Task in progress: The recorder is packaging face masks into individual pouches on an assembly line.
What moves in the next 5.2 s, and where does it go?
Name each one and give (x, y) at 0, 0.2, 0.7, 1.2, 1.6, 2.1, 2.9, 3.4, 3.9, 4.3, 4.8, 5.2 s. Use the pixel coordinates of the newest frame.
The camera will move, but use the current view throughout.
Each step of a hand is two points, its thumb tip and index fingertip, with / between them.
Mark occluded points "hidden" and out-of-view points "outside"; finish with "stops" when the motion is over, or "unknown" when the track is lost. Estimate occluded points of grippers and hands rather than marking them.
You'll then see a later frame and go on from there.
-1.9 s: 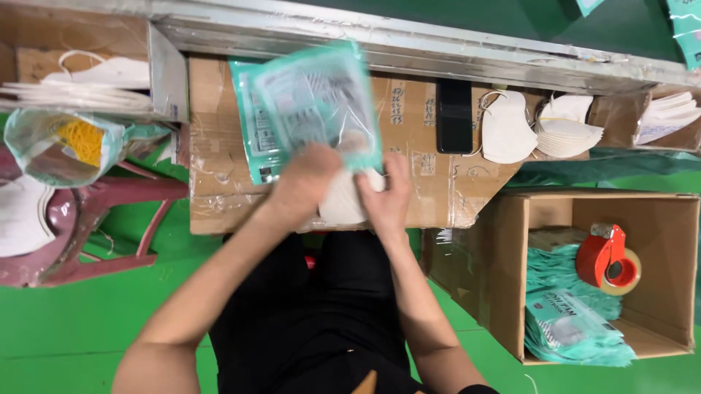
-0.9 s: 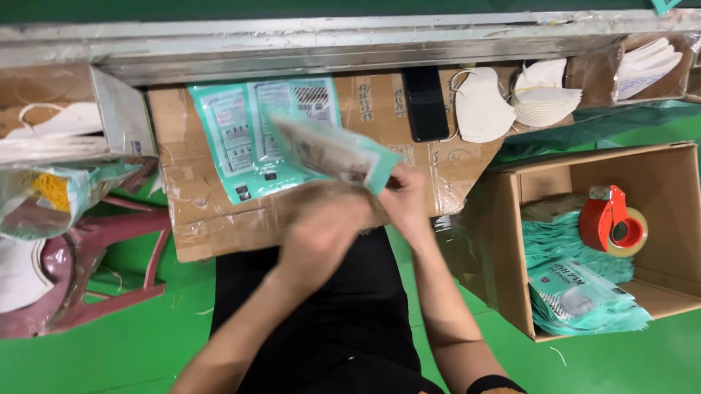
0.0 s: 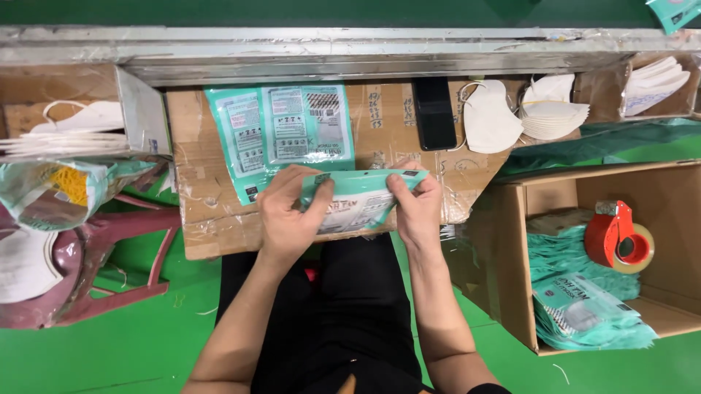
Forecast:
teal mask pouch: (359, 199) (353, 193) outside (568, 17) (568, 17) (568, 17) (568, 17) (568, 17) (568, 17) hidden hidden hidden
stack of white masks: hidden hidden outside (291, 7) (410, 179) (388, 188) (389, 179) (336, 185) (342, 202) (352, 176) (367, 129) (373, 162)
teal mask pouch: (308, 126) (308, 126) (308, 126) (308, 126) (308, 126) (308, 126) (308, 126) (308, 126) (312, 138) (325, 131) (354, 127) (418, 189)
left hand: (327, 181)/(325, 176) (343, 186)/(339, 181) (255, 78)/(183, 4) (346, 48)/(353, 24) (384, 214)/(366, 138) (374, 218)/(376, 155) (350, 196)/(340, 158) (315, 182)/(323, 167) (320, 172)/(325, 163) (333, 184)/(314, 164) (375, 231)/(371, 226) (373, 198)/(381, 177)
right hand: (391, 176)/(393, 180) (369, 188)/(370, 174) (427, 54)/(459, 10) (409, 154)/(427, 129) (400, 196)/(418, 157) (381, 212)/(418, 150) (407, 186)/(415, 167) (354, 174)/(349, 165) (354, 184)/(359, 176) (361, 172)/(367, 163) (377, 174)/(376, 170) (382, 212)/(396, 194)

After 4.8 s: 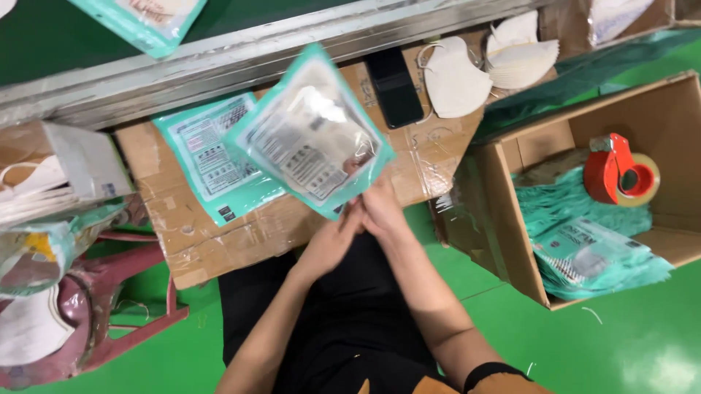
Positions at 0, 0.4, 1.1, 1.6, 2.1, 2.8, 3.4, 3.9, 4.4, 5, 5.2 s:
stack of white masks: (325, 129) (334, 160) (353, 225) (380, 211) hidden hidden hidden hidden hidden hidden hidden
teal mask pouch: (310, 131) (367, 190) (361, 209) (389, 195) hidden hidden hidden hidden hidden hidden hidden
teal mask pouch: (214, 159) (214, 159) (214, 159) (214, 159) (214, 159) (214, 159) (214, 159) (214, 159) (214, 159) (256, 134) (255, 135)
stack of teal pouches: (597, 257) (597, 257) (597, 257) (597, 257) (597, 257) (612, 237) (596, 214) (578, 173) (323, 208) (229, 200) (231, 202)
left hand: (361, 227)/(358, 223) (336, 204)/(338, 182) (314, 203)/(315, 195) (363, 176)/(357, 170) unknown
right hand: (351, 170)/(350, 166) (358, 210)/(367, 190) (378, 190)/(380, 186) (405, 194)/(411, 177) (578, 258)/(584, 246) (630, 261)/(627, 254) (602, 254)/(585, 238) (624, 218)/(642, 206) (371, 179)/(360, 169) (270, 117)/(272, 111) (265, 126)/(264, 119)

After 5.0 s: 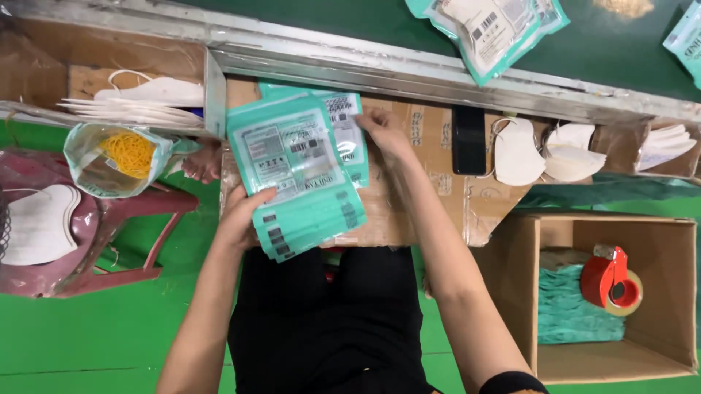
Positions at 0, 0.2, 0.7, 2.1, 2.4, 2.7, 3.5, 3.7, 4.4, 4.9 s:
teal mask pouch: (342, 126) (350, 127) (439, 135) (326, 148) (331, 151) (327, 144) (342, 147) stops
stack of teal pouches: (296, 173) (298, 175) (303, 156) (299, 140) (309, 139) (312, 133) (340, 145) stops
stack of white masks: hidden hidden hidden outside outside outside outside outside (477, 183) (451, 202)
left hand: (273, 190)/(276, 180) (275, 195)/(280, 181) (294, 167)/(300, 153) (290, 121)/(278, 110) (300, 131)/(277, 110) (293, 138)/(277, 116) (342, 78)/outside outside (461, 214)/(454, 143) (437, 220)/(431, 158)
right hand: (358, 117)/(358, 113) (357, 123)/(356, 117) (459, 135)/(453, 130) (372, 130)/(365, 119) (372, 124)/(367, 115) (368, 123)/(365, 112) (403, 137)/(384, 127) (409, 139)/(388, 127) (457, 204)/(479, 172) (436, 214)/(474, 171)

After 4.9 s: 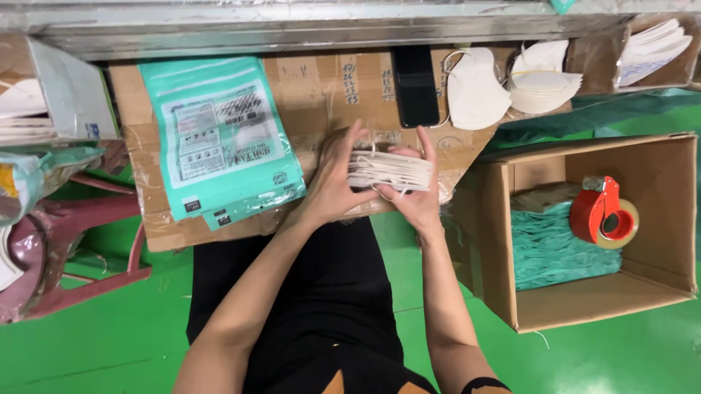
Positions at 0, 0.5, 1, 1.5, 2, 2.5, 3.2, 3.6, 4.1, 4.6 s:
teal mask pouch: (222, 140) (222, 140) (184, 124) (226, 134) (192, 100) (317, 150) (335, 203) (331, 204) outside hidden
stack of white masks: (390, 171) (412, 148) (270, 186) (304, 190) (297, 151) (318, 160) (333, 215) (330, 216) hidden hidden
teal mask pouch: hidden hidden hidden hidden hidden (187, 127) (187, 127) (187, 127) (187, 127) (215, 113)
left hand: (382, 192)/(358, 121) (259, 213)/(260, 196) (228, 183)/(223, 173) (272, 224)/(269, 209) (267, 172)/(253, 151) (324, 231)/(323, 201) (284, 180)/(280, 170) (302, 188)/(304, 181) (173, 142)/(139, 98) (163, 102)/(141, 84)
right hand: (372, 189)/(416, 127) (426, 154)/(418, 140) (293, 173)/(296, 144) (308, 177)/(318, 163) (328, 182)/(325, 163) (353, 176)/(363, 153) (402, 155)/(400, 152) (362, 179)/(362, 173) (490, 10)/outside (282, 65)/(269, 62)

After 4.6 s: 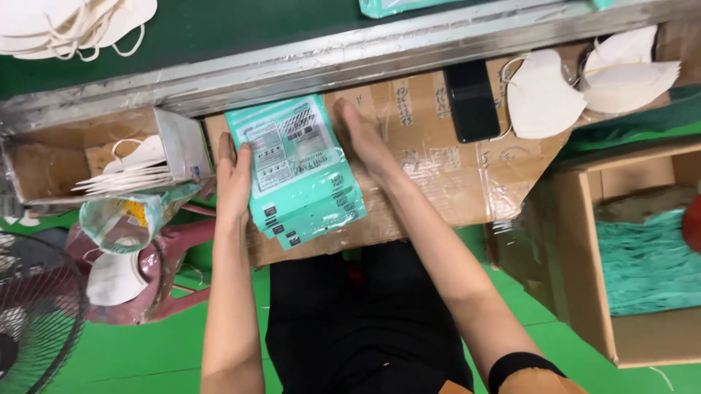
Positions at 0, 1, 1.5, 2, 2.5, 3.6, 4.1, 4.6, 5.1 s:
stack of teal pouches: (296, 170) (289, 168) (290, 165) (283, 162) (278, 162) (283, 170) stops
stack of white masks: hidden hidden hidden hidden hidden (384, 102) (440, 193) (438, 202) (438, 191)
teal mask pouch: (289, 153) (284, 151) (283, 147) (276, 148) (271, 146) (279, 157) stops
left hand: (248, 146)/(232, 132) (221, 161)/(234, 146) (242, 152)/(235, 134) (238, 168)/(256, 156) (228, 175)/(263, 162) (423, 144)/(442, 122) (440, 218)/(403, 139) (430, 213)/(415, 157) (380, 220)/(373, 191)
right hand: (345, 107)/(333, 104) (345, 116)/(328, 112) (325, 111)/(320, 100) (328, 123)/(325, 109) (336, 128)/(322, 114) (457, 154)/(496, 104) (437, 205)/(473, 147) (426, 215)/(452, 170) (473, 188)/(475, 178)

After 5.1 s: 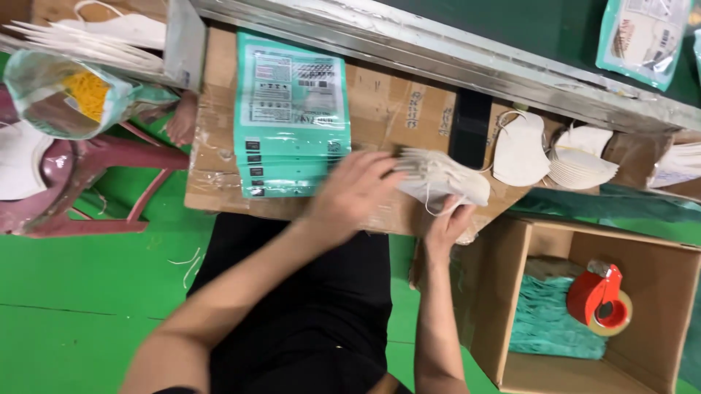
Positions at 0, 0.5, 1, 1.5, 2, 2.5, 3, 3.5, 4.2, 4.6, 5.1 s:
stack of white masks: (441, 180) (346, 171) (329, 178) (357, 161) (387, 117) (376, 206) (376, 212) hidden hidden hidden hidden
teal mask pouch: (292, 95) (280, 95) (294, 102) (318, 100) (379, 109) (387, 189) (384, 197) (540, 64) (615, 56) stops
stack of white masks: hidden hidden hidden hidden hidden hidden hidden outside (519, 186) (445, 193) (445, 183)
left hand: (380, 192)/(387, 161) (283, 144)/(288, 137) (296, 147)/(297, 141) (339, 163)/(330, 141) (382, 244)/(387, 230) (346, 175)/(347, 159) (356, 173)/(354, 164) (389, 25)/outside (451, 180)/(479, 150) (421, 217)/(421, 141) (421, 196)/(418, 148)
right hand: (451, 195)/(453, 187) (373, 161)/(376, 142) (347, 157)/(354, 149) (375, 152)/(389, 139) (401, 176)/(404, 163) (450, 185)/(465, 170) (423, 185)/(425, 189) (518, 85)/(546, 75) (474, 181)/(497, 159) (425, 206)/(464, 171) (438, 203)/(445, 182)

